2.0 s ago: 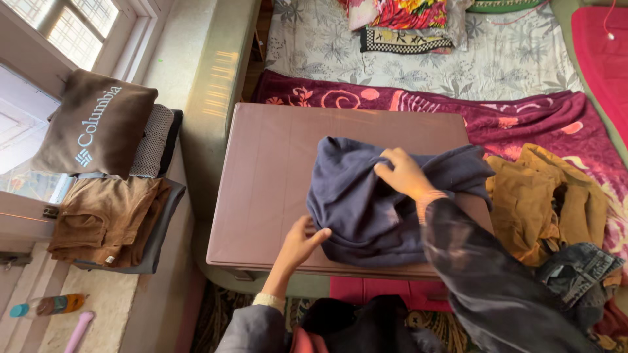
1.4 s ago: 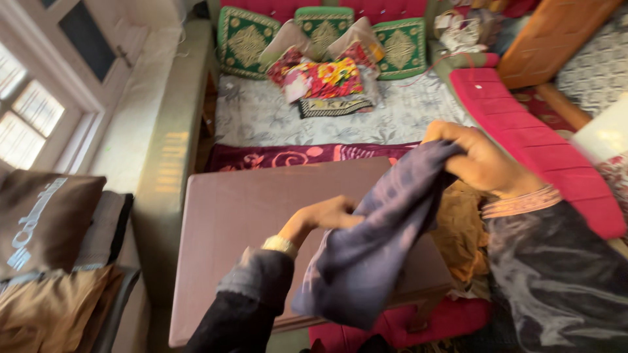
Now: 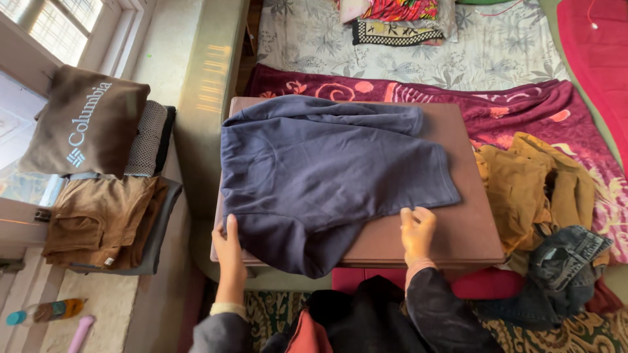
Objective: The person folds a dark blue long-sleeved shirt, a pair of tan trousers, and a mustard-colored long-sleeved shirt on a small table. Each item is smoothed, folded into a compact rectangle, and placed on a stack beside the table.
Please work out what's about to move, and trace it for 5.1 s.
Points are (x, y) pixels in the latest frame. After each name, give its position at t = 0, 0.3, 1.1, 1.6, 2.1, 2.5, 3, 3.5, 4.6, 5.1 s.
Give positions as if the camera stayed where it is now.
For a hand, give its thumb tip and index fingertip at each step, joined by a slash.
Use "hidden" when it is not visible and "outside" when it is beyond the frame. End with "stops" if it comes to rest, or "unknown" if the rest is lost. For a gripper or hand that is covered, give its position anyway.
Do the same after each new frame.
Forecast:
dark blue long-sleeved shirt: (329, 176) (328, 180) (329, 191) (334, 190) (318, 204) (330, 177) (339, 166) (362, 171) (327, 184) (337, 187)
left hand: (231, 218)/(226, 220) (266, 243)/(251, 233) (243, 188)/(231, 178) (271, 122)/(265, 123) (242, 131)/(231, 129) (207, 103)/(211, 98) (285, 168)/(264, 140) (257, 193)/(245, 195) (201, 292)/(200, 306) (219, 259)/(194, 256)
right hand: (403, 207)/(414, 204) (407, 189)/(407, 190) (451, 189)/(454, 202) (388, 152)/(391, 150) (374, 174)/(380, 170) (441, 156)/(442, 145) (436, 170)/(456, 153) (475, 210)/(487, 210) (257, 240)/(249, 208) (274, 235)/(267, 209)

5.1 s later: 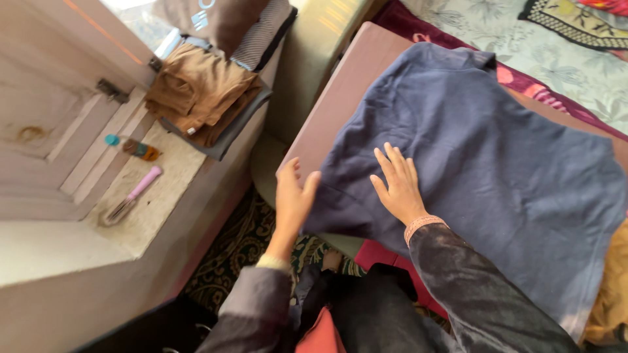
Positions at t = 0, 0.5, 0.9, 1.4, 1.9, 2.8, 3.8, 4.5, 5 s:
dark blue long-sleeved shirt: (471, 167) (471, 172) (472, 176) (472, 177) (482, 164) (470, 166) (485, 161) (494, 179) (474, 176)
left hand: (315, 175)/(294, 159) (374, 143)/(367, 112) (497, 69)/(506, 53) (472, 71)/(470, 67) (514, 38)/(526, 2) (455, 123)/(452, 100) (444, 121)/(454, 83) (407, 121)/(408, 117) (362, 210)/(366, 217)
right hand: (372, 180)/(378, 151) (512, 194)/(539, 174) (555, 175)/(577, 161) (543, 175)/(562, 162) (539, 173)/(557, 160) (616, 159)/(607, 152) (560, 168)/(582, 151) (561, 236)/(583, 219) (477, 251)/(472, 242)

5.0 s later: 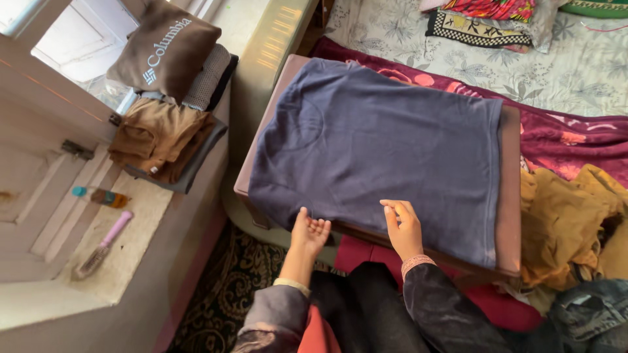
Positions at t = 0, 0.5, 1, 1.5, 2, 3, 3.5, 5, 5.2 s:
dark blue long-sleeved shirt: (378, 152) (379, 158) (374, 151) (378, 130) (376, 125) (388, 134) (379, 134) (334, 106) (345, 108)
left hand: (304, 208)/(311, 215) (254, 218)/(270, 207) (236, 188)/(248, 179) (319, 97)/(296, 88) (275, 126)/(262, 126) (285, 138)/(278, 132) (283, 141)/(274, 136) (270, 154)/(267, 136) (270, 153)/(267, 137)
right hand: (388, 208)/(383, 202) (385, 226)/(384, 219) (438, 213)/(427, 208) (499, 185)/(489, 189) (479, 182)/(498, 186) (499, 191)/(509, 193) (489, 179)/(511, 176) (383, 1)/(365, 5) outside/(384, 4)

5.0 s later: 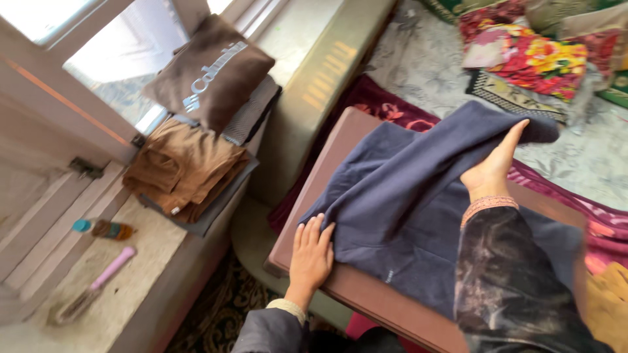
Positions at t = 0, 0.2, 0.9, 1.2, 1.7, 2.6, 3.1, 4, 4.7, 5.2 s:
dark blue long-sleeved shirt: (427, 216) (440, 220) (455, 241) (460, 242) (463, 247) (461, 251) (468, 236) (458, 256) (454, 258) (465, 264)
left hand: (331, 244)/(331, 222) (331, 242)/(331, 223) (333, 216)/(326, 212) (347, 225)/(350, 206) (339, 228)/(350, 217) (431, 261)/(435, 233) (445, 227)/(447, 212) (385, 158)/(371, 164) (390, 153)/(375, 138) (410, 151)/(416, 150)
right hand: (520, 119)/(485, 108) (543, 120)/(508, 114) (562, 325)/(557, 312) (556, 321)/(537, 325) (550, 310)/(574, 311) (548, 313)/(586, 310) (521, 278)/(539, 262) (584, 289)/(592, 284) (463, 254)/(479, 232) (461, 262)/(475, 240)

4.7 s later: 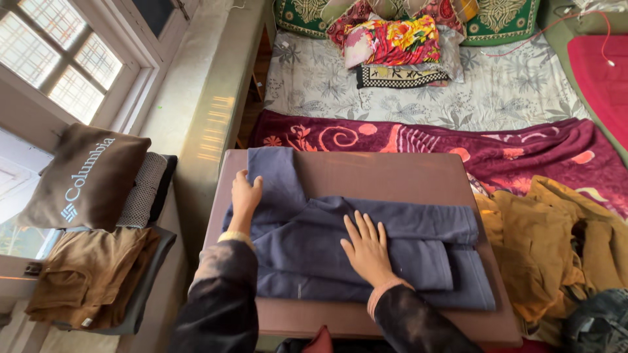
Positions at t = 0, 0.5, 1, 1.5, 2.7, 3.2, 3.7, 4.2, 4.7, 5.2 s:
dark blue long-sleeved shirt: (348, 245) (345, 249) (329, 257) (320, 257) (331, 241) (333, 241) (341, 244) (335, 241) (318, 242) (282, 239)
left hand: (260, 177)/(244, 170) (251, 173)/(261, 169) (250, 282)/(245, 271) (226, 254)/(224, 247) (273, 259)/(265, 228) (321, 268)/(307, 235) (349, 262)/(336, 235) (347, 261)/(333, 235) (342, 259)/(328, 237) (289, 235)/(299, 225)
right hand: (342, 240)/(347, 214) (346, 247)/(349, 222) (320, 225)/(321, 215) (308, 219)/(303, 212) (410, 229)/(406, 229) (415, 220)/(427, 207) (439, 248)/(458, 227) (449, 233)/(471, 228) (422, 216)/(422, 207) (311, 226)/(317, 215)

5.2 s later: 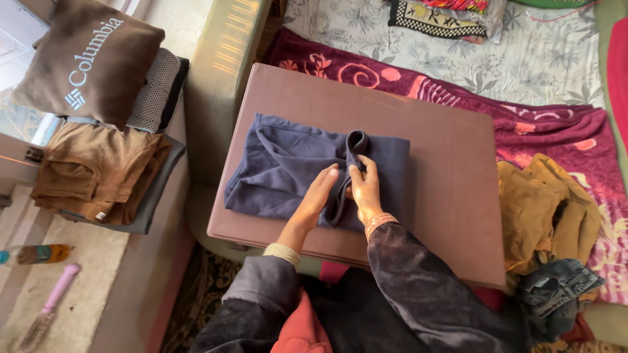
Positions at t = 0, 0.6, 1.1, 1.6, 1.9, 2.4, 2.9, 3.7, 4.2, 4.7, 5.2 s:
dark blue long-sleeved shirt: (319, 175) (323, 173) (331, 174) (335, 174) (335, 180) (322, 177) (273, 177) (275, 160) (293, 182) (306, 184) (296, 186)
left hand: (333, 172)/(337, 164) (359, 187)/(357, 158) (375, 188)/(370, 162) (374, 188)/(373, 163) (375, 195)/(374, 167) (336, 171)/(352, 173) (245, 177)/(249, 178) (269, 161)/(268, 156) (242, 196)/(254, 196) (276, 156)/(258, 144) (258, 170)/(238, 153)
right hand: (350, 167)/(354, 158) (401, 196)/(414, 184) (402, 197)/(403, 191) (395, 198)/(409, 177) (401, 207)/(414, 189) (404, 187)/(375, 170) (254, 210)/(247, 188) (282, 174)/(294, 160) (268, 234)/(272, 210) (339, 196)/(337, 194) (330, 201)/(339, 198)

